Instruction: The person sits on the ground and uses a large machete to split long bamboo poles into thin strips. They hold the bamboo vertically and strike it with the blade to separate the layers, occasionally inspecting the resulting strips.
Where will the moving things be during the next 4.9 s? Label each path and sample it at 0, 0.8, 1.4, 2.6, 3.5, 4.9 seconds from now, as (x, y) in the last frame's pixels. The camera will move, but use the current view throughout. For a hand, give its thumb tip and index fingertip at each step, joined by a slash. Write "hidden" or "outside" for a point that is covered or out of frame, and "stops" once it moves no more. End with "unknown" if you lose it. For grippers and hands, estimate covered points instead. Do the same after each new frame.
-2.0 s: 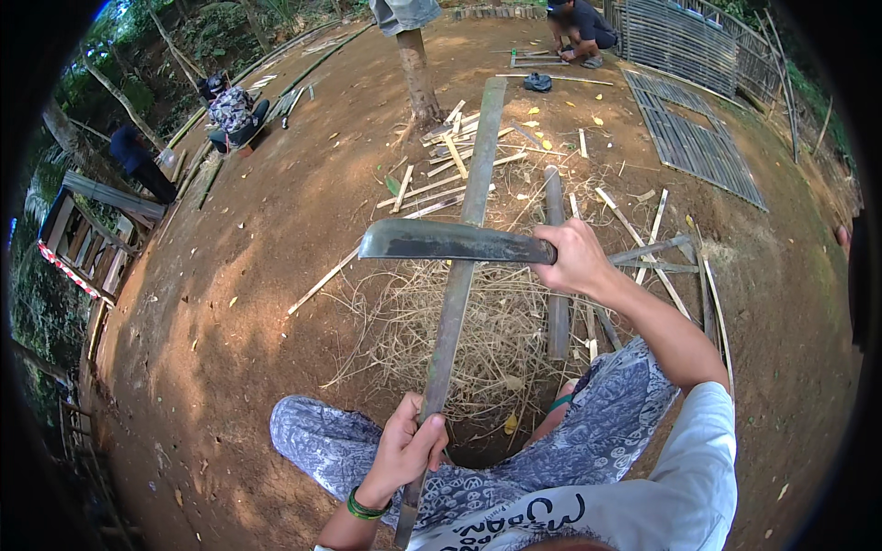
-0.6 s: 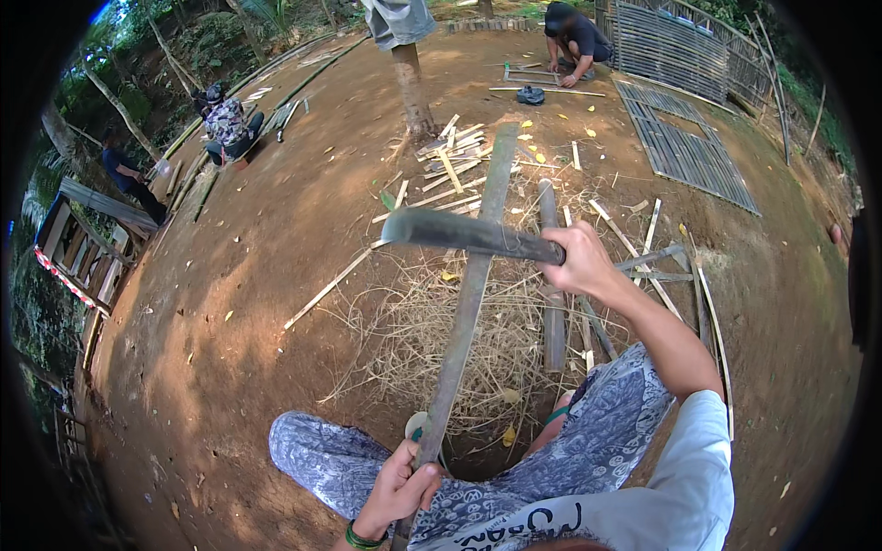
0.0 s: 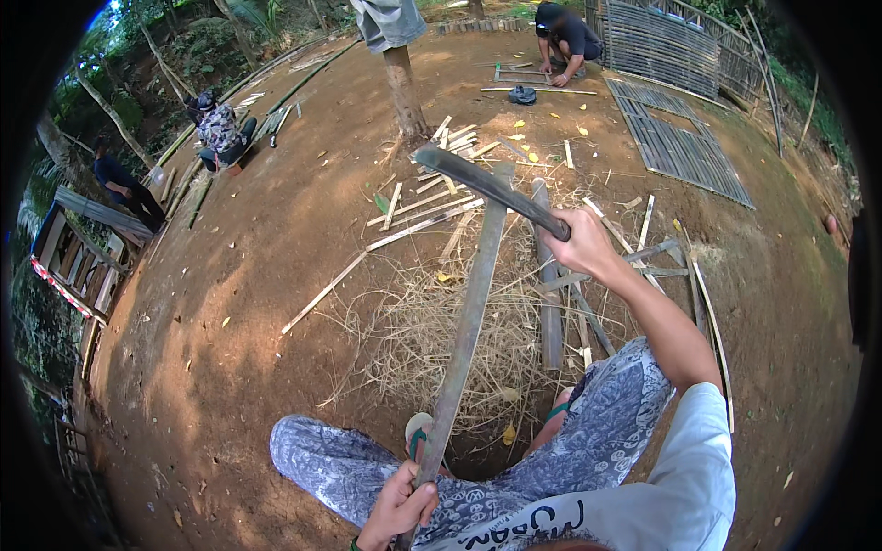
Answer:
machete with reddish handle: (503, 194) (480, 282) (574, 155) (450, 335) (477, 248) (525, 207)
long flat bamboo strip: (467, 331) (462, 336) (469, 331) (435, 320) (451, 326) (324, 315)
left hand: (429, 484)/(428, 479) (425, 484)/(423, 481) (425, 479)/(420, 478) (423, 422)/(457, 408) (433, 457)/(456, 450) (416, 268)/(425, 264)
right hand: (546, 243)/(552, 250) (540, 263)/(541, 263) (569, 216)/(577, 227) (516, 327)/(518, 315) (546, 253)/(551, 259) (508, 241)/(495, 260)

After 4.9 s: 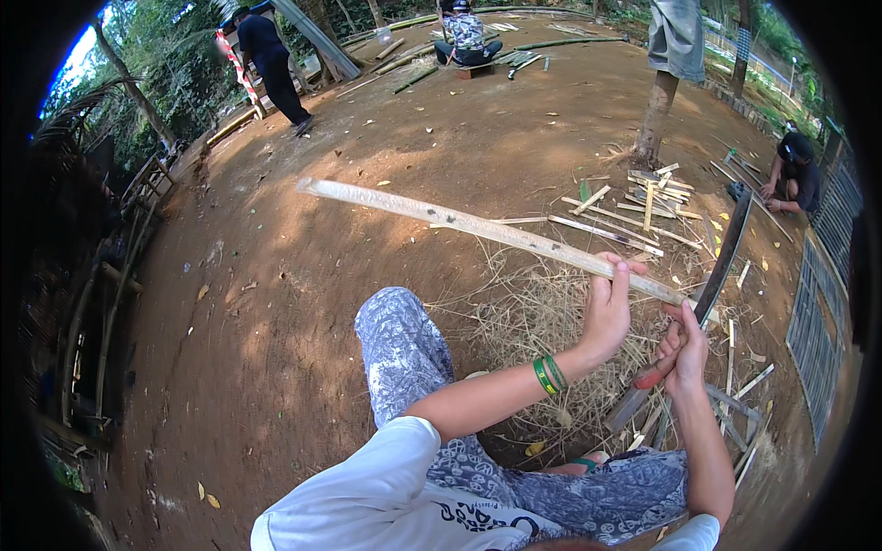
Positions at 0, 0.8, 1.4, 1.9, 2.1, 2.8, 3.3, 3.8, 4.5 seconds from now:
machete with reddish handle: (714, 287) (730, 296) (623, 220) (609, 230) (620, 252) (632, 222) (632, 216) (612, 197) (592, 218)
long flat bamboo strip: (517, 238) (548, 372) (489, 367) (432, 337) (436, 316) (581, 178) (608, 171) (588, 154) (550, 130)
left hand: (620, 263)/(626, 266) (487, 358)/(527, 342) (439, 412)/(450, 415) (424, 387)/(421, 384) (432, 372)/(426, 370) (574, 248)/(566, 259) (594, 258)/(589, 257) (574, 233)/(570, 228) (554, 236)/(554, 232)
right hand: (686, 301)/(664, 307) (712, 295)/(711, 314) (601, 237)/(609, 256) (597, 255)/(600, 258) (607, 267)/(610, 270) (613, 262)/(611, 261) (610, 270)/(606, 267) (591, 251)/(590, 252) (574, 268)/(574, 268)

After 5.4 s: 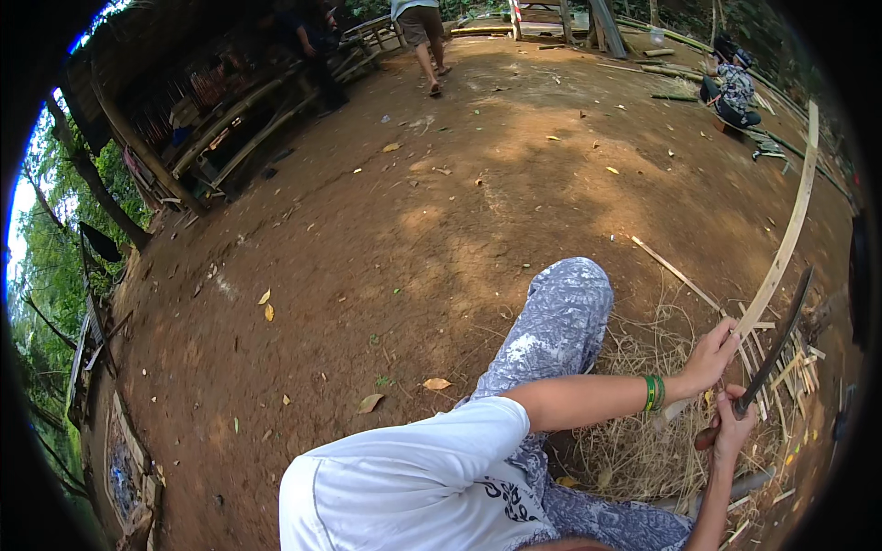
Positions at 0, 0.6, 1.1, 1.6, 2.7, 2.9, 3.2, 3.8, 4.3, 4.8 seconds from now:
machete with reddish handle: (769, 362) (758, 410) (775, 446) (731, 423) (734, 411) (736, 405) (749, 402) (759, 397) (780, 425) (785, 447)
long flat bamboo strip: (781, 262) (761, 282) (775, 313) (777, 361) (768, 413) (763, 409) (746, 406) (726, 398) (676, 411) (671, 428)
left hand: (736, 335)/(737, 334) (733, 331)/(730, 330) (723, 338)/(733, 363) (712, 370)/(717, 400) (706, 422)/(704, 442) (704, 420)/(703, 439) (689, 412)/(689, 432) (660, 405)/(661, 426) (610, 409)/(609, 431) (581, 422)/(578, 443)
right hand: (725, 392)/(728, 390) (725, 451)/(730, 445) (743, 467)/(736, 479) (714, 467)/(720, 478) (730, 464)/(732, 468) (729, 461)/(730, 462) (736, 457)/(733, 465) (739, 449)/(737, 453) (758, 460)/(756, 468) (763, 455)/(756, 465)

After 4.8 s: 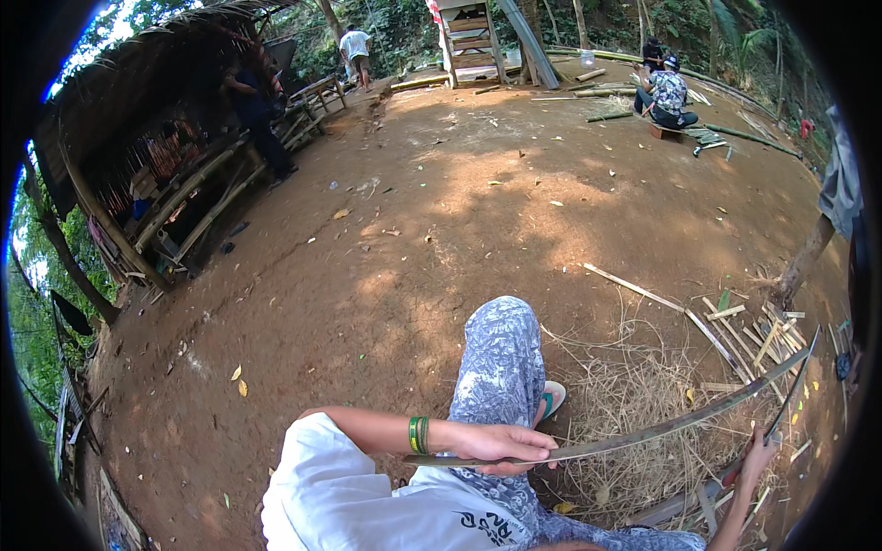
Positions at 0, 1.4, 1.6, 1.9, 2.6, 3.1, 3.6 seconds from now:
machete with reddish handle: (781, 410) hidden hidden (754, 428) (692, 449) (709, 441) hidden
long flat bamboo strip: (641, 435) (647, 386) (648, 368) (646, 346) (641, 331) (643, 332) (660, 335)
left hand: (546, 450)/(549, 470) (579, 421)/(577, 430) (587, 408)/(588, 417) (593, 388)/(590, 403) (589, 375)/(590, 393) (590, 379)/(589, 395) (595, 383)/(596, 399)

